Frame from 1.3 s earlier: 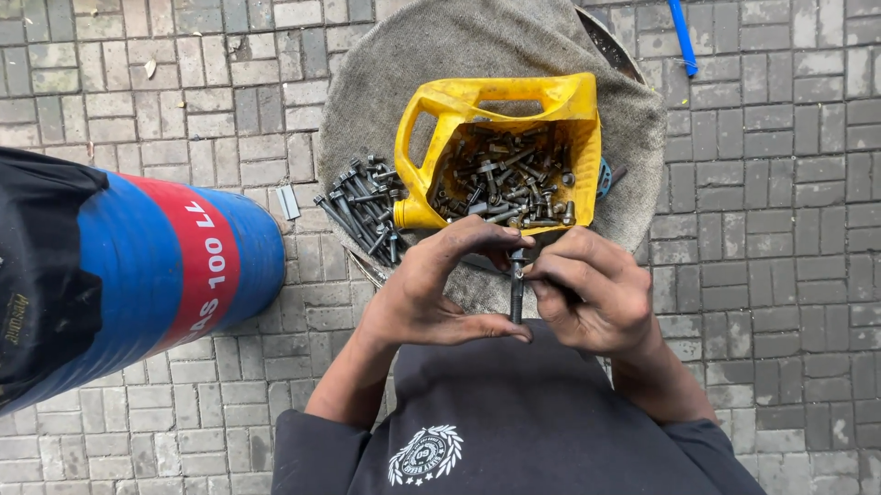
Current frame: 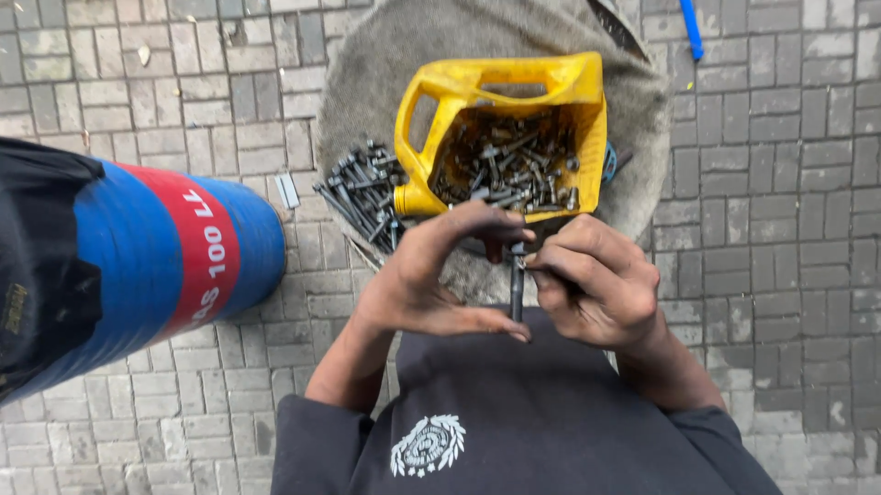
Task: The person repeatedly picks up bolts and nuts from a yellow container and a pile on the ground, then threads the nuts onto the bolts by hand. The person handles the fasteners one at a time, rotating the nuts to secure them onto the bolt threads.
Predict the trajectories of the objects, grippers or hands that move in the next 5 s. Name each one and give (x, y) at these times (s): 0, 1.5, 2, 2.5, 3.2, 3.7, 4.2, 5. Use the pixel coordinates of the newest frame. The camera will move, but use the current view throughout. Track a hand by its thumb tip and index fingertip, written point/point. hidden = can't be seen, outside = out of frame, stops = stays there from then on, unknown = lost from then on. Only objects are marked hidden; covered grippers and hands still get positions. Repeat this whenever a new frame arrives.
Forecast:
long dark steel flange bolt: (518, 282) (513, 289) (515, 293) (519, 299) (516, 292) (513, 293) (519, 268) (534, 252)
folded piece of sandpaper: (533, 267) (530, 281) (531, 283) (529, 314) (532, 279) (527, 307) (556, 306) (556, 299)
left hand: (522, 338)/(515, 219) (517, 346)/(516, 221) (518, 345)/(516, 224) (518, 351)/(521, 236) (522, 339)/(520, 246) (520, 340)/(518, 235) (532, 305)/(528, 212) (540, 297)/(533, 196)
right hand: (537, 279)/(530, 275) (534, 287)/(526, 283) (534, 285)/(526, 282) (534, 307)/(525, 301) (536, 281)/(528, 281) (530, 295)/(522, 290) (553, 245)/(544, 230) (541, 261)/(522, 236)

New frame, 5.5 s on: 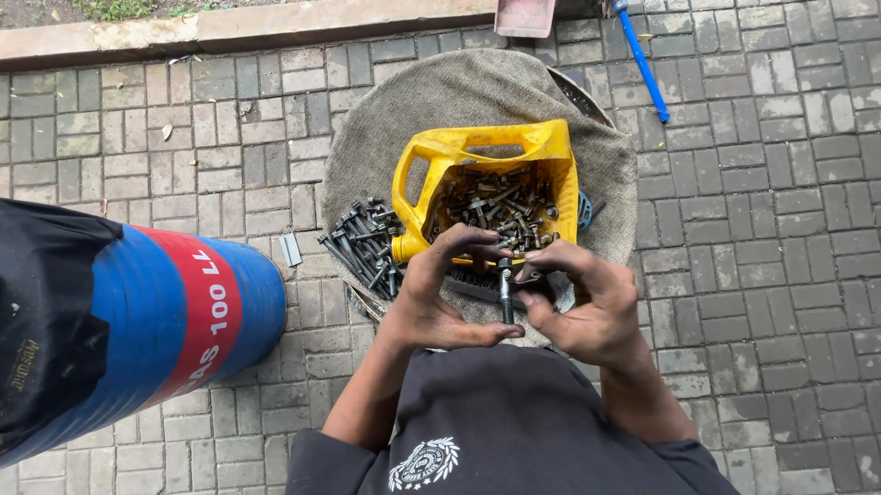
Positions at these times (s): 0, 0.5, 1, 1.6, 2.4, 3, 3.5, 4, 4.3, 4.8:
long dark steel flange bolt: (505, 292) (497, 302) (500, 309) (496, 312) (496, 316) (504, 320) (546, 359) (552, 361) (544, 361) (486, 358)
folded piece of sandpaper: (534, 279) (524, 317) (525, 310) (517, 315) (517, 324) (531, 341) (574, 369) (580, 353) (573, 346) (520, 351)
left hand: (519, 333)/(496, 235) (505, 349)/(486, 237) (510, 352)/(492, 242) (508, 353)/(489, 252) (510, 355)/(492, 259) (524, 358)/(500, 265) (572, 387)/(543, 311) (577, 394)/(547, 307) (566, 393)/(536, 299) (503, 398)/(480, 279)
right hand: (528, 289)/(531, 258) (508, 314)/(509, 308) (510, 313)/(511, 310) (510, 315)/(509, 315) (503, 317)/(510, 319) (517, 332)/(522, 334) (559, 360)/(565, 369) (571, 374)/(572, 373) (553, 349)/(555, 353) (502, 349)/(501, 354)

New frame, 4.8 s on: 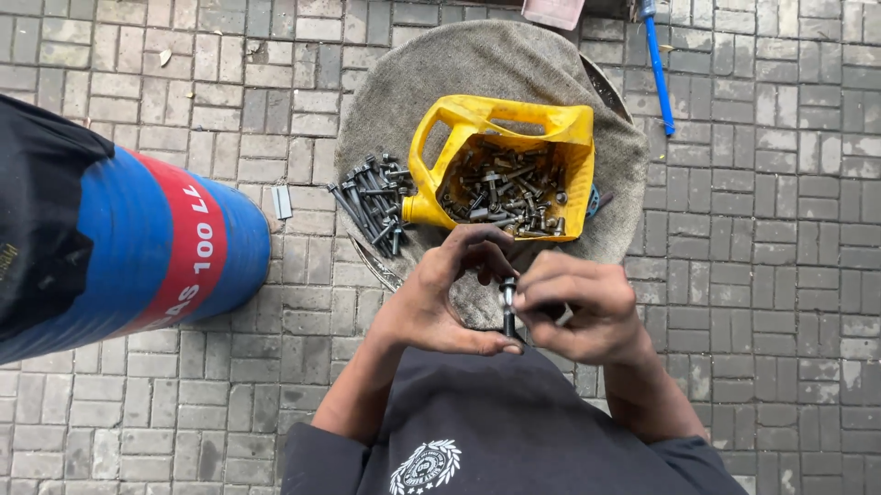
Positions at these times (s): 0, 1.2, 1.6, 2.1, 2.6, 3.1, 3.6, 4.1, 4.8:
long dark steel flange bolt: (508, 308) (463, 262) (480, 262) (474, 251) (478, 259) (479, 260) stops
folded piece of sandpaper: (537, 308) (500, 255) (512, 255) (494, 248) (498, 250) stops
left hand: (519, 347)/(512, 232) (465, 310)/(455, 215) (484, 307)/(465, 215) (482, 299)/(443, 212) (486, 310)/(448, 222) (490, 308)/(453, 220) (492, 306)/(461, 222) (495, 308)/(465, 227) (495, 305)/(475, 221)
right hand: (519, 305)/(519, 308) (494, 257)/(497, 253) (500, 254)/(505, 253) (500, 252)/(495, 251) (498, 253)/(496, 255) (501, 260)/(506, 263) (510, 264)/(514, 268) (502, 265)/(504, 267) (504, 264)/(505, 266)

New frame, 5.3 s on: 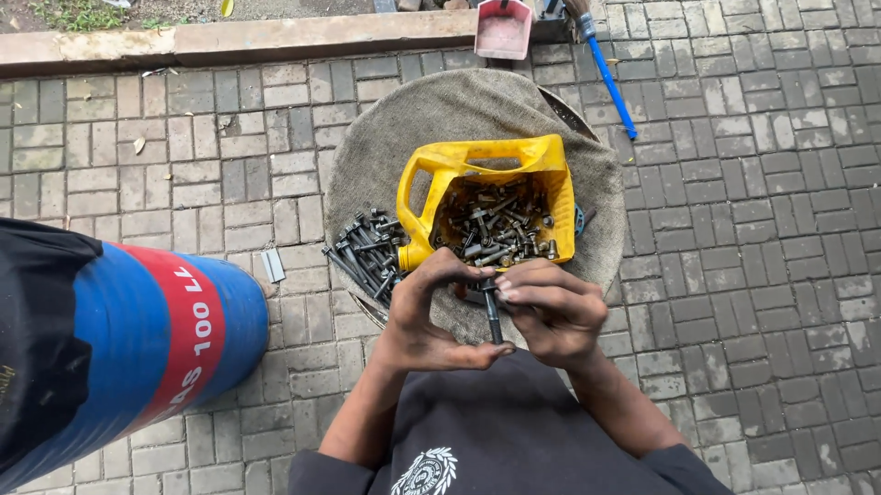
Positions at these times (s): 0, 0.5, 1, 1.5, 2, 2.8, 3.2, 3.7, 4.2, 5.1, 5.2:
long dark steel flange bolt: (491, 311) (492, 311) (490, 307) (475, 302) (461, 308) (464, 306) (464, 312) (461, 343) (459, 343) (468, 353) (467, 357)
folded piece of sandpaper: (507, 297) (502, 296) (501, 291) (488, 289) (477, 298) (453, 326) (454, 326) (493, 313) (492, 337) (493, 342) (490, 354)
left hand: (510, 348)/(479, 275) (507, 343)/(482, 272) (509, 346)/(483, 268) (491, 336)/(473, 261) (479, 339)/(461, 271) (482, 329)/(456, 277) (479, 327)/(456, 279) (476, 391)/(459, 301) (456, 399)/(444, 301) (468, 418)/(452, 310) (466, 420)/(451, 312)
right hand: (506, 301)/(509, 305) (508, 306)/(506, 309) (502, 298)/(501, 302) (486, 291)/(482, 295) (469, 301)/(466, 305) (466, 305)/(476, 295) (471, 303)/(481, 291) (492, 318)/(503, 307) (475, 337)/(486, 333) (482, 352)/(495, 353) (480, 362)/(492, 362)

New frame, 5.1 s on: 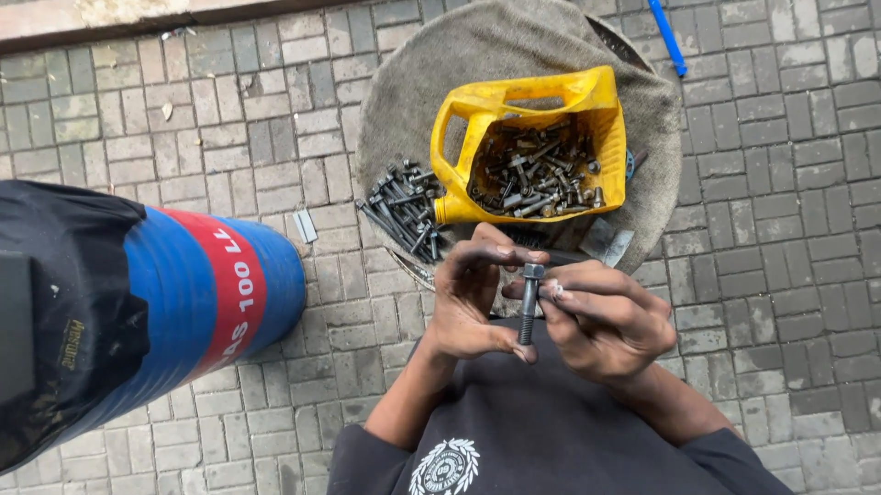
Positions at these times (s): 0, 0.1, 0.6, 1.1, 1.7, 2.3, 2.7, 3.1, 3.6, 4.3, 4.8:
long dark steel flange bolt: (529, 304) (528, 307) (528, 307) (531, 311) (532, 321) (538, 323) (537, 320) (530, 320) (526, 311) (530, 299) (512, 307)
folded piece of sandpaper: (552, 293) (549, 306) (546, 304) (548, 310) (546, 295) (545, 274) (545, 295) (533, 272) (537, 276) (509, 306) (498, 310)
left hand: (529, 370)/(510, 259) (528, 372)/(510, 261) (533, 368)/(508, 266) (542, 374)/(511, 271) (548, 378)/(501, 265) (554, 364)/(503, 269) (550, 353)/(508, 269) (549, 346)/(511, 268) (542, 330)/(521, 258) (543, 313)/(523, 256) (534, 322)/(503, 278)
right hand: (540, 304)/(555, 304) (538, 314)/(552, 313) (539, 311)/(547, 311) (546, 313)/(547, 311) (540, 309)/(542, 307) (545, 278)/(547, 286) (553, 304)/(551, 309) (540, 282)/(536, 292) (539, 277)/(538, 286) (537, 285)/(548, 277) (530, 280)/(537, 275)

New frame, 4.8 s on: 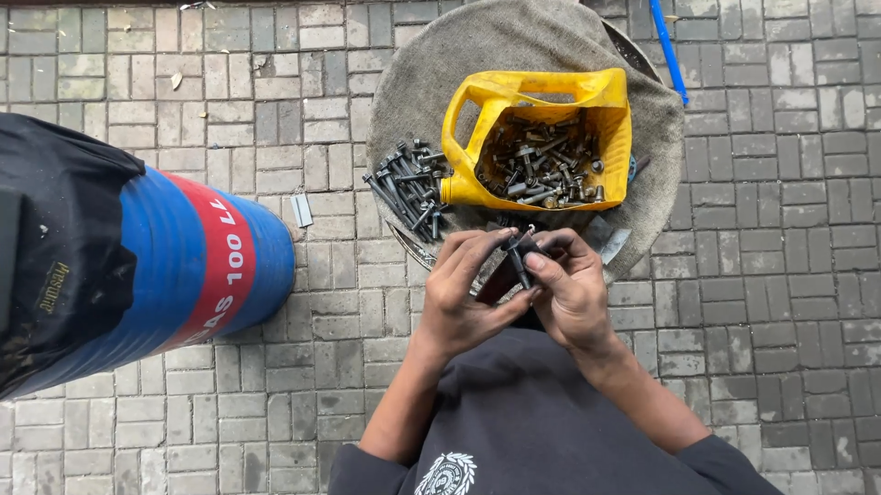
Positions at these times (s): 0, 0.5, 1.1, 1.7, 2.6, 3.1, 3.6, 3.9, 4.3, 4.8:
long dark steel flange bolt: (518, 265) (529, 277) (555, 281) (608, 269) (591, 208) (579, 192) (591, 182) (594, 175) (589, 183) (584, 180)
folded piece of sandpaper: (498, 281) (553, 263) (570, 257) (621, 255) (590, 195) (597, 183) (593, 173) (602, 174) (587, 167) (583, 174)
left hand: (537, 284)/(512, 234) (550, 298)/(522, 234) (570, 312)/(553, 238) (627, 299)/(592, 218) (594, 235)/(590, 152) (588, 226)/(581, 144) (601, 219)/(584, 143) (599, 221)/(582, 138) (596, 228)/(577, 145) (593, 218)/(569, 143)
right hand: (532, 254)/(540, 249) (564, 254)/(575, 246) (561, 263)/(570, 256) (618, 254)/(623, 251) (597, 200)/(598, 210) (599, 184)/(596, 193) (601, 181)/(601, 189) (603, 188)/(604, 199) (597, 186)/(592, 194) (597, 196)/(590, 201)

